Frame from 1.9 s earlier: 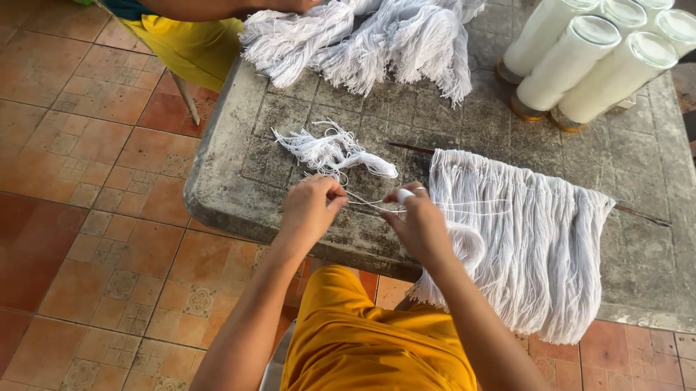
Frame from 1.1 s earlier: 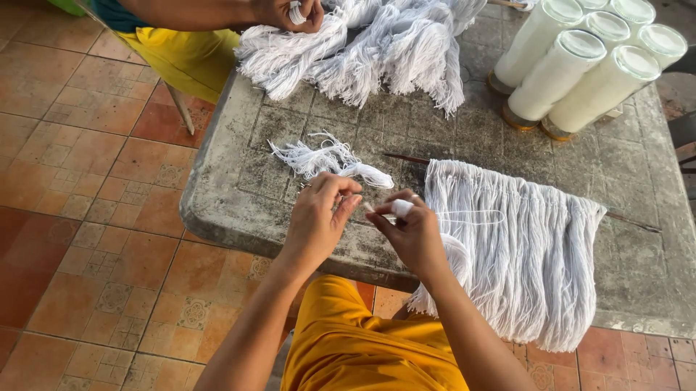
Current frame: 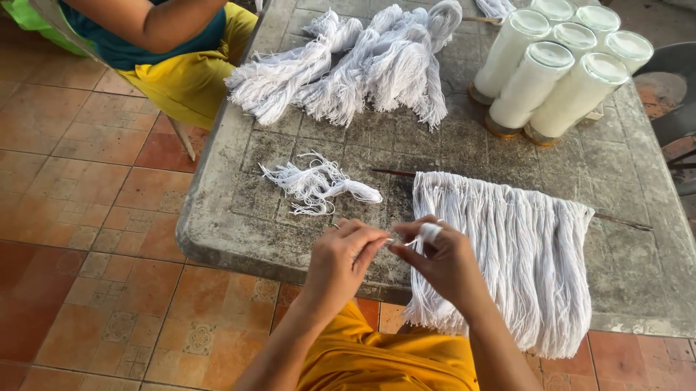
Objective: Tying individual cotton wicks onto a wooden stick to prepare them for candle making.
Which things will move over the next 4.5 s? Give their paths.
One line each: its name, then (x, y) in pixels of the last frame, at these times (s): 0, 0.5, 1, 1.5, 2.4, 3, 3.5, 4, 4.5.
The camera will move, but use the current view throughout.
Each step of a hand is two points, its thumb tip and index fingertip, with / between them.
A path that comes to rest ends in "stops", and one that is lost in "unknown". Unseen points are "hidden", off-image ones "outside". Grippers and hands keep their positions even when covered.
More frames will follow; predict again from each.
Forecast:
long bunch of white cotton wicks: (428, 235) (425, 248) (425, 267) (431, 269) (411, 274) (420, 269) stops
single white cotton wick: (390, 240) (369, 231) (391, 288) (426, 241) (416, 243) (411, 242) (420, 239) stops
left hand: (381, 244)/(383, 237) (397, 266)/(402, 266) (420, 239)/(424, 234) (428, 245)/(419, 246) (408, 239)/(409, 241) (407, 238)/(403, 243) (420, 239)/(412, 238) (419, 234)/(415, 231) (417, 236)/(415, 241)
right hand: (393, 252)/(393, 231) (386, 252)/(377, 242) (415, 250)/(422, 246) (425, 241)/(430, 238) (425, 240)/(418, 246) (419, 246)/(417, 237) (413, 246)/(415, 246) (425, 235)/(425, 237) (434, 235)/(425, 235)

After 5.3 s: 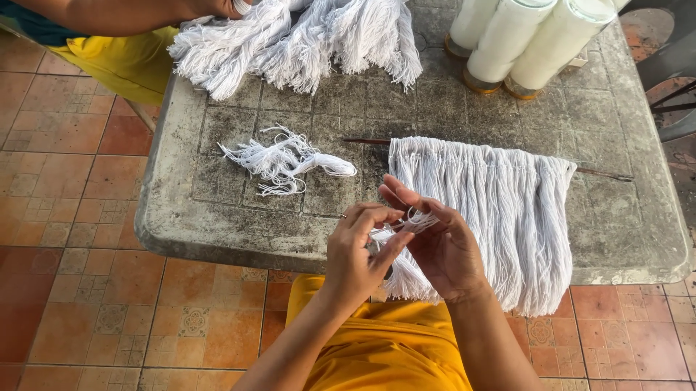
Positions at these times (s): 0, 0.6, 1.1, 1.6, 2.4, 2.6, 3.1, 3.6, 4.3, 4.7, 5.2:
long bunch of white cotton wicks: (391, 248) (391, 244) (389, 244) (384, 247) (379, 250) (375, 253) (374, 249) (376, 245) (380, 253) (370, 253) (380, 241)
single white cotton wick: (400, 223) (385, 210) (381, 216) (382, 215) (378, 218) (376, 221) (371, 225) (373, 218) (378, 221) (361, 227) (374, 229)
left hand: (407, 227)/(401, 219) (376, 215)/(378, 216) (381, 218)/(379, 217) (377, 218)/(378, 220) (370, 221)/(370, 224) (364, 222)/(370, 230) (363, 215)/(371, 228) (366, 220)/(370, 231) (372, 226)/(378, 234) (334, 210)/(336, 233) (349, 214)/(349, 234)
right hand: (434, 202)/(396, 189) (411, 215)/(410, 217) (383, 216)/(385, 219) (381, 217)/(383, 214) (386, 219)/(386, 223) (387, 226)/(384, 229) (380, 227)/(380, 232) (382, 227)/(383, 222) (394, 216)/(389, 219) (394, 220)/(399, 246) (428, 213)/(424, 241)

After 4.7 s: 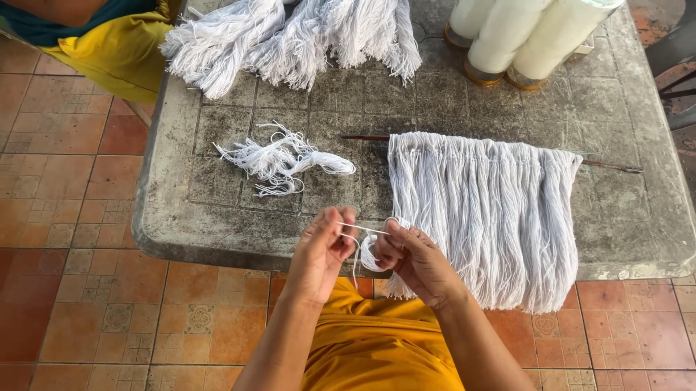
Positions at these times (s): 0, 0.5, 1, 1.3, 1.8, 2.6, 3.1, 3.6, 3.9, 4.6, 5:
long bunch of white cotton wicks: (369, 254) (379, 243) (383, 236) (389, 239) (382, 257) (388, 270) (384, 267) (399, 253) (370, 249) (392, 233) (411, 224)
single white cotton wick: (359, 228) (372, 230) (383, 220) (388, 236) (362, 238) (350, 234) (351, 235) (370, 236) (363, 219) (398, 213) (380, 224)
left hand: (331, 212)/(334, 235) (347, 215)/(346, 236) (377, 248)/(362, 254) (389, 248)/(385, 218) (351, 236)/(363, 226) (342, 241)/(353, 235) (352, 243)/(359, 236) (350, 254)/(355, 251) (317, 236)/(334, 226) (395, 218)/(394, 216) (363, 245)/(360, 253)
right hand: (392, 221)/(398, 246) (427, 213)/(424, 242) (410, 217)/(413, 234) (377, 252)/(380, 264) (405, 235)/(393, 247) (378, 248)/(369, 243) (374, 240)/(363, 240) (427, 207)/(420, 218) (447, 196)/(439, 217) (425, 199)/(411, 222) (484, 161)/(442, 138)

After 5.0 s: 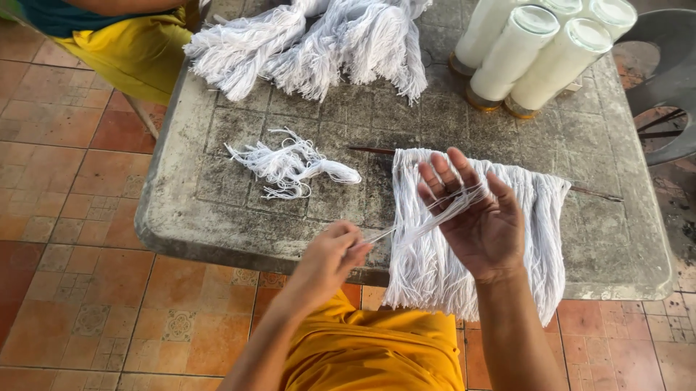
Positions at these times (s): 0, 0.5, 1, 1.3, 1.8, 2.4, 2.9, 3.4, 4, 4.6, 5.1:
long bunch of white cotton wicks: (418, 232) (400, 228) (402, 224) (388, 222) (401, 240) (403, 238) (391, 236) (417, 248) (450, 328) (460, 263) (420, 242)
small tangled bundle of white wicks: (291, 164) (291, 164) (291, 164) (291, 164) (291, 164) (291, 164) (291, 172) (308, 176) (294, 154) stops
single white cotton wick: hidden hidden hidden hidden hidden hidden hidden (373, 209) (379, 300) (402, 217) (402, 217)
left hand: (369, 251)/(364, 259) (390, 240)/(398, 248) (392, 232)/(382, 222) (385, 223)/(377, 218) (364, 246)/(376, 247) (318, 178)/(320, 174) (317, 182)/(328, 172) (339, 202)/(359, 185) (369, 205)/(390, 170) (287, 214)/(290, 205) (295, 216)/(303, 207)
right hand: (489, 177)/(451, 154) (439, 197)/(411, 169) (446, 194)/(416, 164) (462, 188)/(427, 168) (533, 183)/(510, 188) (355, 176)/(355, 171) (351, 196)/(354, 192) (392, 220)/(393, 214) (417, 266)/(419, 256) (445, 202)/(447, 196) (333, 218)/(340, 217)

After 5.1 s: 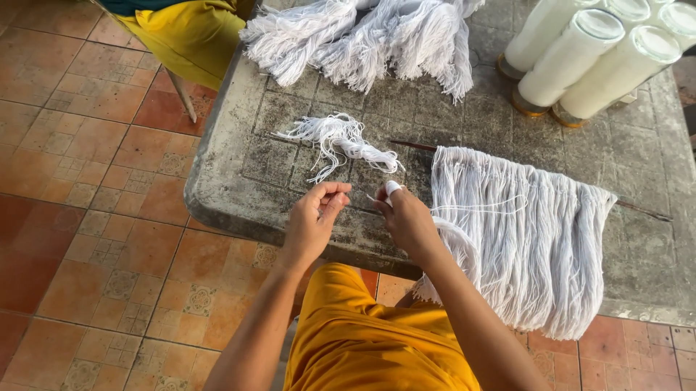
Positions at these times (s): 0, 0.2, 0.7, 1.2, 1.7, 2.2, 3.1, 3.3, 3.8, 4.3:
long bunch of white cotton wicks: (459, 237) (450, 237) (507, 262) (471, 244) (438, 251) (437, 260) stops
single white cotton wick: (446, 209) (450, 203) (433, 203) (409, 229) (408, 221) (392, 272) (443, 211) (449, 213) (438, 222) (430, 218)
left hand: (344, 197)/(351, 189) (374, 196)/(385, 177) (361, 209)/(371, 196) (379, 214)/(384, 215) (410, 246)/(416, 242) (427, 220)/(434, 216) (433, 213)/(432, 210) (441, 216)/(451, 208) (432, 223)/(433, 225) (422, 209)/(406, 207)
right hand: (374, 205)/(380, 204) (376, 207)/(379, 202) (512, 188)/(524, 195) (440, 216)/(450, 214) (397, 208)/(394, 199) (431, 220)/(436, 213) (447, 216)/(443, 220) (449, 215)/(446, 218) (452, 212)/(444, 222) (446, 219)/(438, 227)

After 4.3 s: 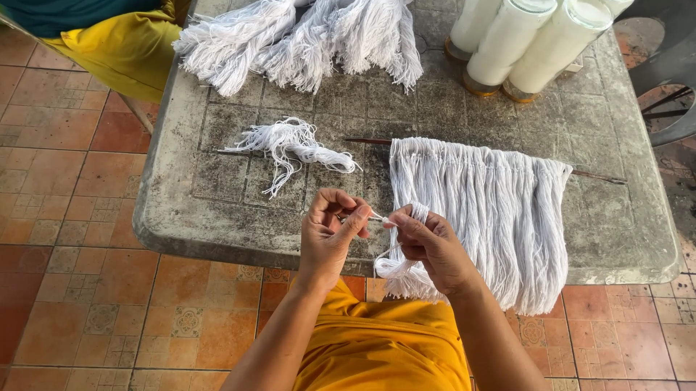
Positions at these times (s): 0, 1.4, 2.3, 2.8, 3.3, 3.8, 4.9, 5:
long bunch of white cotton wicks: (387, 261) (382, 239) (371, 228) (399, 200) (396, 225) hidden (419, 243) (415, 243)
single white cotton wick: (380, 217) (385, 195) (362, 228) hidden hidden hidden hidden hidden
left hand: (368, 210)/(353, 209) (380, 198)/(379, 189) (365, 206)/(355, 200) (359, 208)/(361, 209) (329, 177)/(337, 153) (324, 161)/(322, 148) (313, 205)/(306, 203) (314, 205)/(306, 204)
right hand: (395, 216)/(391, 225) (401, 182)/(376, 183) (396, 168)/(359, 163) (521, 139)/(503, 150) (352, 172)/(360, 171) unknown

